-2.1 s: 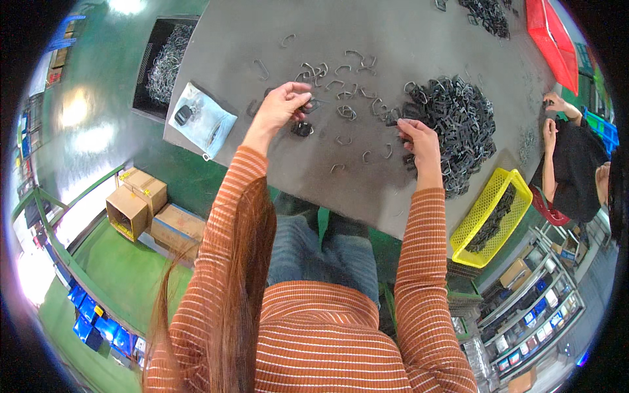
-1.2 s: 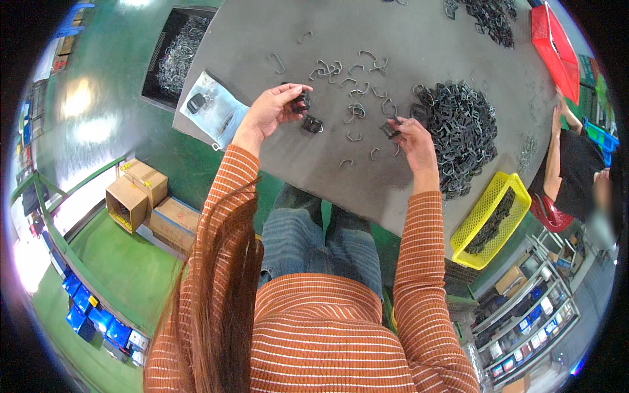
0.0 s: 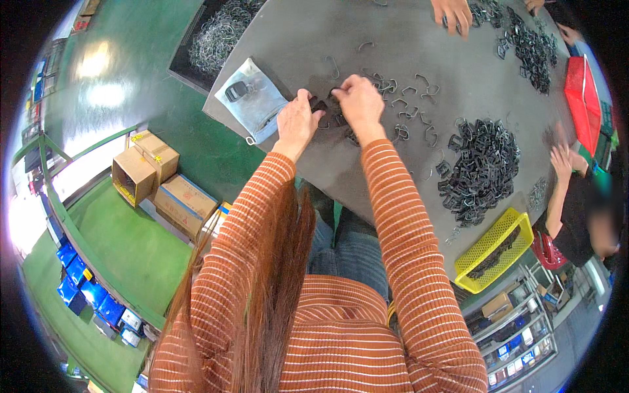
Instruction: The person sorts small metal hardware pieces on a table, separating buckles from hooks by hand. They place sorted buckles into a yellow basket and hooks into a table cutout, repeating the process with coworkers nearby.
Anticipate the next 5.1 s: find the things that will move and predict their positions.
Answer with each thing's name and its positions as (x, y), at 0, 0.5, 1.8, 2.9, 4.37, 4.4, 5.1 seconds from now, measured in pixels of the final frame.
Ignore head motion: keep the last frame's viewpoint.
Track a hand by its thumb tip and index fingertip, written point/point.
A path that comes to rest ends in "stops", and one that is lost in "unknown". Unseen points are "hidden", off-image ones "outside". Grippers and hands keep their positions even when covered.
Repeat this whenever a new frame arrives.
bunch of metal hooks: (401, 98) (401, 98) (401, 98) (358, 67) hidden hidden hidden
left hand: (321, 113)/(307, 100) (322, 116)/(321, 118) (448, 255)/(465, 250) (355, 82)/(344, 53) (339, 97)/(359, 76) (334, 85)/(353, 64) (447, 157)/(453, 143)
right hand: (337, 93)/(350, 89) (342, 117)/(354, 109) (481, 258)/(490, 254) (364, 95)/(383, 75) (454, 143)/(459, 137) (458, 161)/(464, 156) (467, 198)/(472, 199)

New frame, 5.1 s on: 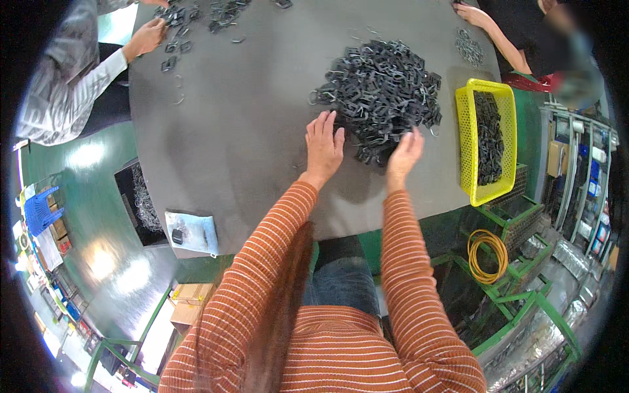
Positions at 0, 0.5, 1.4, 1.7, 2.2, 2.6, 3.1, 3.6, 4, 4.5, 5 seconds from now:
clump of buckles and hooks: hidden (281, 128) (248, 137) stops
black buckle: hidden hidden (363, 168) (383, 162) (373, 161) (413, 167) (359, 170) (340, 177) (333, 183) (372, 186) hidden
black buckle: hidden hidden hidden hidden (279, 159) (281, 137) (281, 208) (290, 185) (278, 200) (344, 178) hidden
left hand: (339, 132)/(332, 115) (258, 120)/(258, 114) (284, 141)/(289, 144) (342, 139)/(328, 139) (278, 141)/(281, 141) (292, 135)/(287, 135) (286, 180)/(278, 191) (296, 188)/(282, 184) (281, 182)/(283, 185) (348, 175)/(338, 172) (463, 131)/(456, 112)
right hand: (405, 134)/(413, 127) (315, 128)/(320, 111) (367, 166)/(366, 166) (393, 160)/(392, 161) (379, 153)/(378, 155) (417, 155)/(413, 157) (355, 178)/(357, 174) (335, 182)/(337, 174) (325, 193)/(329, 176) (369, 192)/(376, 185) (488, 142)/(503, 133)

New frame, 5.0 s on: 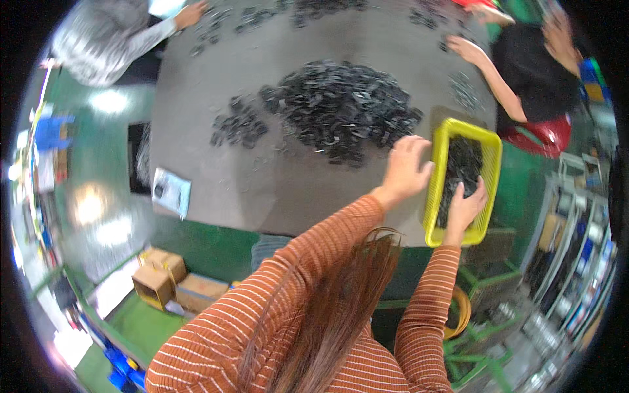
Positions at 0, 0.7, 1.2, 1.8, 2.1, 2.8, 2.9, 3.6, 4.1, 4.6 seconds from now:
handful of black buckles: hidden hidden hidden (282, 108) (286, 109) (243, 108) (235, 107) (238, 110) (243, 102) (246, 108)
handful of black buckles: hidden hidden hidden hidden hidden hidden hidden (232, 148) (213, 150) (222, 155)
left hand: (424, 164)/(421, 144) (235, 110)/(238, 109) (220, 125)/(219, 119) (213, 131)/(214, 127) (211, 131)/(212, 128) (205, 132)/(209, 137) (224, 136)/(218, 140) (234, 150)/(228, 142) (213, 140)/(217, 140) (225, 148)/(225, 152)
right hand: (456, 182)/(475, 177) (269, 120)/(271, 116) (269, 100)/(277, 100) (279, 103)/(281, 96) (284, 113)/(292, 99) (233, 105)/(233, 103) (228, 110)/(229, 107) (227, 113)/(230, 111) (232, 107)/(241, 104) (237, 114)/(243, 108)

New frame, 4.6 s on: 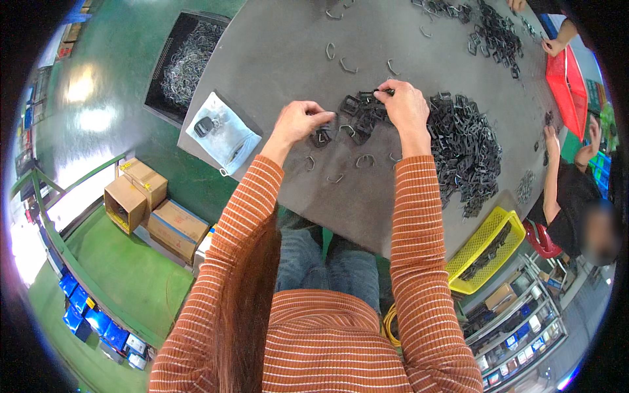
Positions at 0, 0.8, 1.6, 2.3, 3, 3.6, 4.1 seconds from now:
handful of black buckles: (386, 93) (413, 127) (420, 185) (491, 263) hidden hidden hidden
handful of black buckles: (320, 123) (348, 104) (327, 141) (497, 256) hidden hidden hidden
black buckle: hidden hidden hidden hidden (382, 92) (331, 86) (360, 101)
left hand: (332, 118)/(324, 119) (357, 107)/(343, 97) (331, 142)/(322, 140) (496, 261)/(497, 243) (378, 91)/(372, 82) (326, 79)/(324, 77) (367, 104)/(355, 95)
right hand: (373, 93)/(379, 88) (396, 123)/(398, 121) (412, 179)/(414, 179) (487, 264)/(490, 263) (387, 118)/(393, 114) (415, 136)/(413, 139) (402, 122)/(400, 115)

